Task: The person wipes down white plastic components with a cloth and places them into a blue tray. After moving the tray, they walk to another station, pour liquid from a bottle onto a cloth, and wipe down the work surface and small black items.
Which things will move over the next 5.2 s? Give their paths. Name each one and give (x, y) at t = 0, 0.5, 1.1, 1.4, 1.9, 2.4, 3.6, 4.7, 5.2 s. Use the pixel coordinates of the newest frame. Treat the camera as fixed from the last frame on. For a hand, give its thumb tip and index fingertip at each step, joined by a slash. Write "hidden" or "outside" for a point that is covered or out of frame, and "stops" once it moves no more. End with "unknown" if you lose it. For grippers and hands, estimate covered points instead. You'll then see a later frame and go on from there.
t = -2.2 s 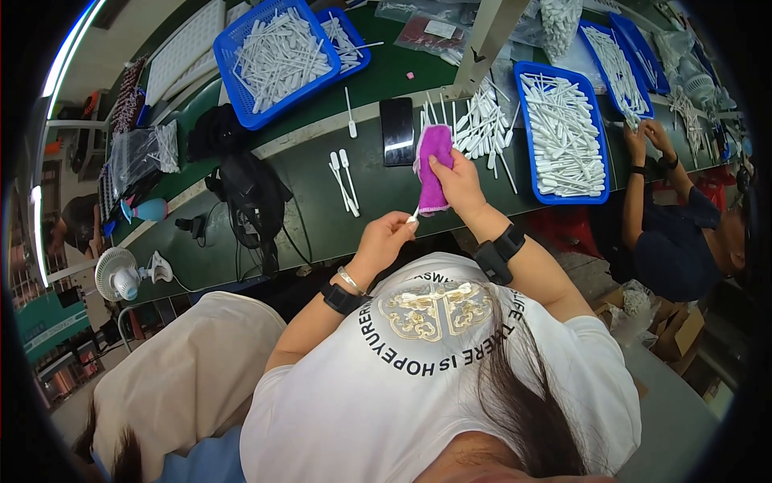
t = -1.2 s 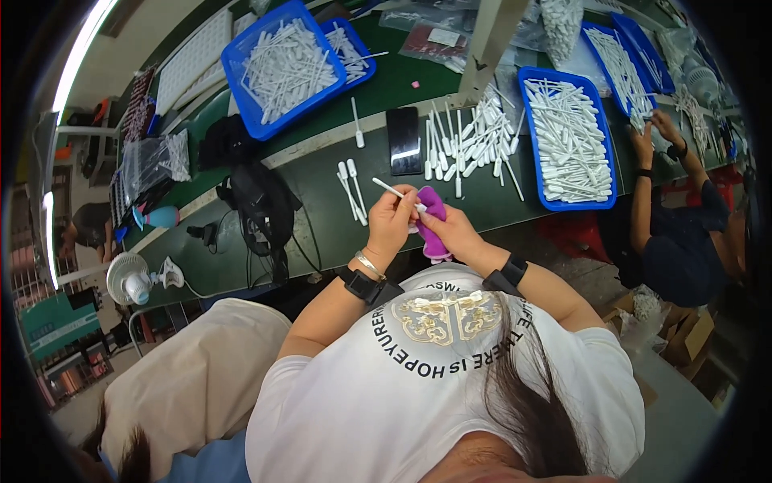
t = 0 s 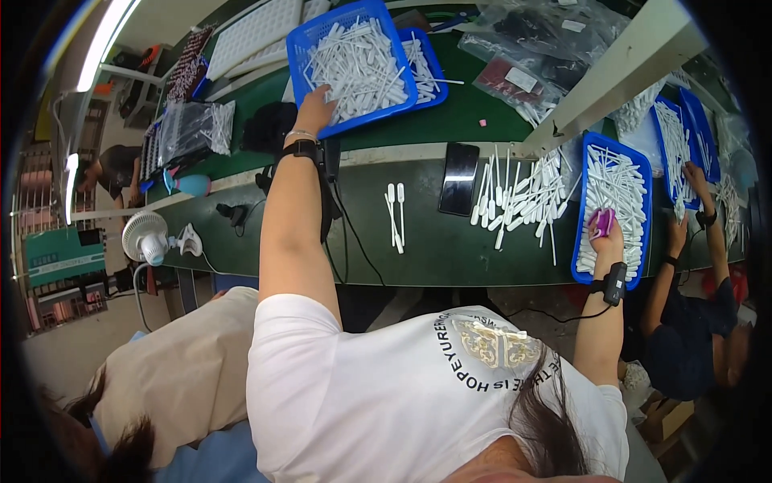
purple cloth: (603, 222) (586, 241) (514, 271) (474, 258) (474, 272) (464, 265) (493, 235) (480, 279) (466, 283)
white plastic stem: (392, 213) (392, 213) (388, 203) (460, 232) (486, 262) (462, 242) (482, 285) (455, 243) (479, 239)
left hand: (334, 98)/(329, 89) (387, 199)/(380, 193) (390, 177)/(382, 167) (422, 217)/(422, 217) (461, 273)/(458, 264) (448, 271)/(452, 274) (470, 281)/(476, 294) (460, 240)/(469, 238) (481, 242)/(483, 246)
right hand: (609, 212)/(604, 211) (596, 220)/(585, 227) (519, 246)/(511, 252) (475, 247)/(469, 239) (469, 255)/(464, 250) (465, 275)/(462, 245) (508, 218)/(495, 217) (481, 264)/(473, 264) (465, 276)/(463, 269)

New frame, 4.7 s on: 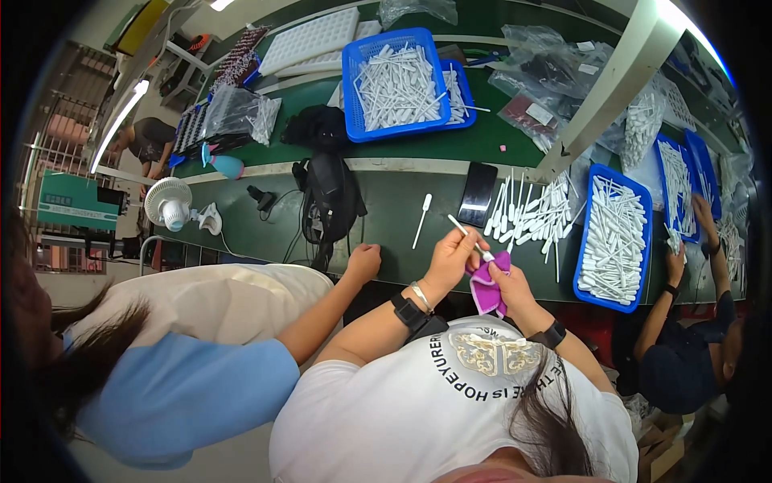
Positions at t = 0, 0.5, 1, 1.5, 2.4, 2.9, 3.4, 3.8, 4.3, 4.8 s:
purple cloth: (489, 283) (474, 288) (484, 287) (584, 282) (496, 239) (490, 245) (493, 244) (462, 233) (465, 252) (503, 223)
white plastic stem: (470, 238) (490, 241) (491, 237) hidden hidden hidden hidden hidden hidden hidden
white plastic stem: (422, 220) (422, 220) (422, 220) (420, 206) (500, 236) (482, 232) (455, 228) (474, 222) (472, 248) (475, 234)
left hand: (474, 239)/(482, 240) (492, 247)/(494, 252) (495, 239)/(503, 236) (424, 208)/(415, 201) (461, 220)/(463, 220) (466, 259)/(468, 259) (450, 252)/(452, 255) (467, 261)/(465, 259) (466, 268)/(472, 276) (463, 263)/(468, 265)
right hand: (490, 267)/(483, 268) (474, 280)/(473, 276) (487, 279)/(482, 280) (591, 262)/(584, 263) (495, 241)/(494, 231) (487, 238)/(486, 229) (501, 243)/(498, 226) (468, 243)/(463, 238) (469, 249)/(464, 252) (505, 219)/(501, 211)

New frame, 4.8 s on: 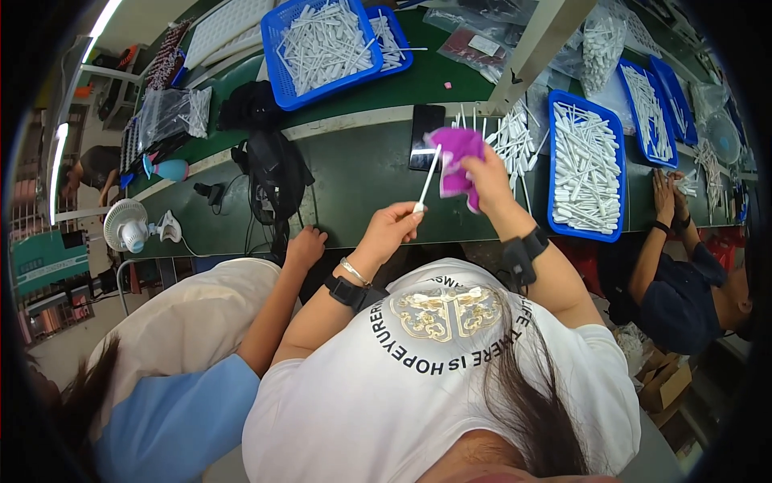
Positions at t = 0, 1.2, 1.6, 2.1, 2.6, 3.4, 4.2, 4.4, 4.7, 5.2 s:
purple cloth: (457, 163) (433, 221) (430, 222) (436, 249) (487, 222) (567, 189) (470, 175) (457, 176) (458, 177) (452, 172)
white plastic stem: (428, 180) (415, 180) (402, 168) (444, 186) hidden hidden hidden hidden hidden hidden
white plastic stem: hidden hidden hidden hidden hidden (286, 70) (369, 109) (381, 132) (417, 157) (436, 174)
left hand: (420, 213)/(427, 214) (414, 171)/(415, 174) (403, 162)/(407, 165) (433, 173)/(444, 176) (424, 142)/(433, 145) (299, 78)/(295, 79) (362, 103)/(377, 104) (374, 128)/(388, 131) (409, 153)/(421, 156) (434, 176)/(437, 176)
right hand: (459, 159)/(453, 151) (433, 193)/(426, 188) (429, 202)/(424, 207) (430, 226)/(424, 233) (495, 207)/(493, 207) (582, 173)/(573, 173) (477, 156)/(472, 155) (464, 157)/(458, 153) (459, 161)/(452, 152) (442, 159)/(437, 160)

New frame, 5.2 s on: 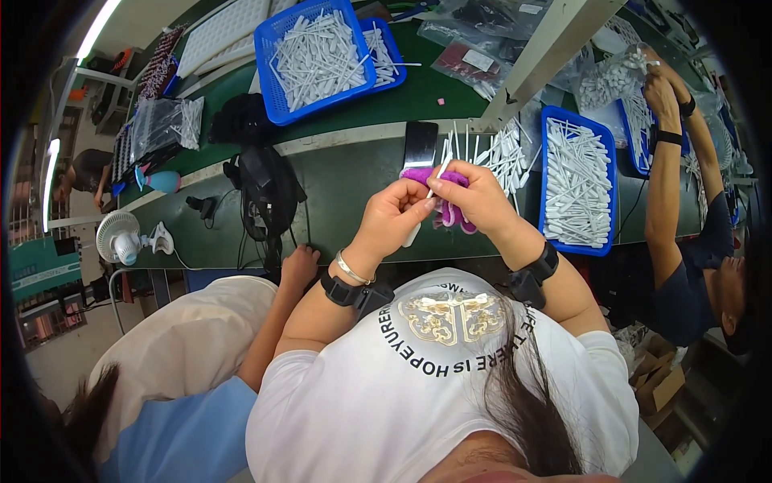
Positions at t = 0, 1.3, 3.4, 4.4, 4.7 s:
purple cloth: (444, 197) (398, 208) (455, 225) stops
white plastic stem: (428, 199) (398, 202) hidden hidden hidden
white plastic stem: hidden hidden hidden (301, 109) (324, 134)
left hand: (426, 201)/(429, 200) (399, 239)/(399, 240) (297, 104)/(297, 107) (303, 122)/(299, 125) (324, 155)/(323, 158)
right hand: (435, 184)/(429, 185) (393, 196)/(391, 195) (456, 211)/(456, 210) (454, 212)/(453, 211) (451, 217)/(449, 215)

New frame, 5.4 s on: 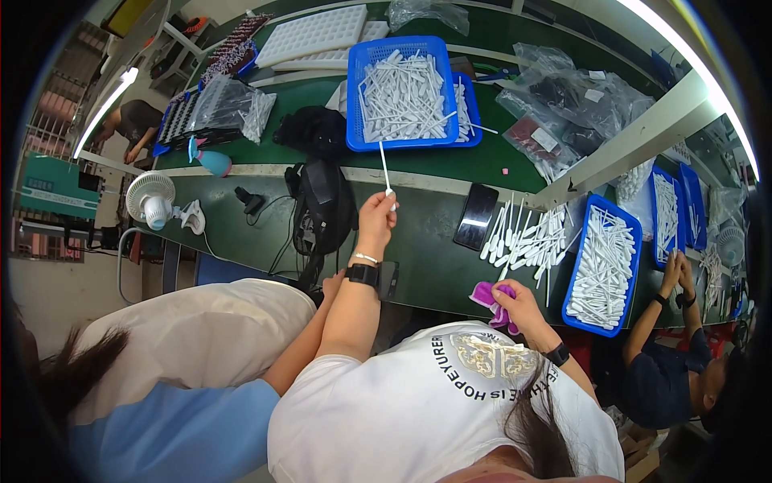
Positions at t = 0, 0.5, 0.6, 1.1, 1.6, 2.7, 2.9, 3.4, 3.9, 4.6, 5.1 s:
purple cloth: (493, 304) (493, 305) (496, 304) (491, 300) (487, 298) (452, 241) (454, 254) (465, 264) (459, 266) (450, 241) (441, 262)
white plastic stem: (386, 176) (358, 108) hidden hidden hidden hidden hidden hidden hidden hidden hidden
white plastic stem: hidden hidden hidden hidden (384, 124) (445, 182) (455, 202) (457, 214) (456, 217) (466, 194) (458, 218)
white plastic stem: hidden hidden hidden hidden hidden hidden hidden hidden hidden (423, 169) (430, 210)
left hand: (391, 195)/(393, 196) (372, 127)/(368, 126) (381, 128)/(380, 126) (390, 122)/(389, 119) (382, 115)/(389, 114) (446, 178)/(450, 174) (445, 178)/(451, 175) (382, 128)/(382, 130) (386, 127)/(384, 126) (419, 165)/(434, 161) (372, 121)/(373, 121)
right hand: (496, 292)/(494, 291) (497, 293)/(495, 293) (498, 291)/(496, 291) (495, 288)/(493, 288) (490, 286)/(489, 286) (441, 216)/(439, 220) (449, 229)/(447, 236) (456, 244)/(457, 249) (451, 249)/(450, 251) (445, 214)/(445, 215) (430, 236)/(428, 238)

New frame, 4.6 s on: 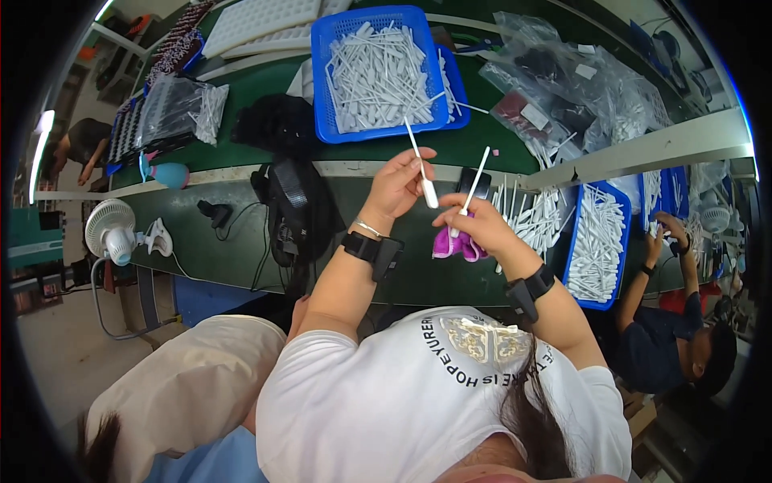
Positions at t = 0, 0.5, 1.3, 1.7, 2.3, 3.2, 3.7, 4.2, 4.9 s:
purple cloth: (457, 244) (446, 264) (436, 138) (416, 141) (463, 279) (471, 284) (505, 274) (492, 259) (519, 235)
white plastic stem: (472, 192) (461, 215) hidden hidden hidden hidden hidden hidden hidden
white plastic stem: (421, 164) (429, 208) hidden hidden hidden hidden hidden hidden hidden
white plastic stem: hidden hidden (336, 65) (354, 129) (449, 224) (479, 222) (479, 237) (498, 237) (485, 245)
left hand: (417, 160)/(432, 153) (352, 107)/(353, 107) (332, 76)/(326, 75) (331, 87)/(327, 88) (429, 187)/(439, 184) (463, 253)/(465, 244) (469, 261)/(475, 255) (479, 269)/(482, 262) (476, 268)/(483, 264)
right hand: (450, 215)/(449, 216) (432, 238)/(429, 238) (420, 116)/(428, 115) (402, 124)/(408, 116) (450, 257)/(449, 259) (469, 254)/(461, 260) (524, 242)/(512, 246) (497, 267)/(486, 259) (525, 233)/(513, 224)

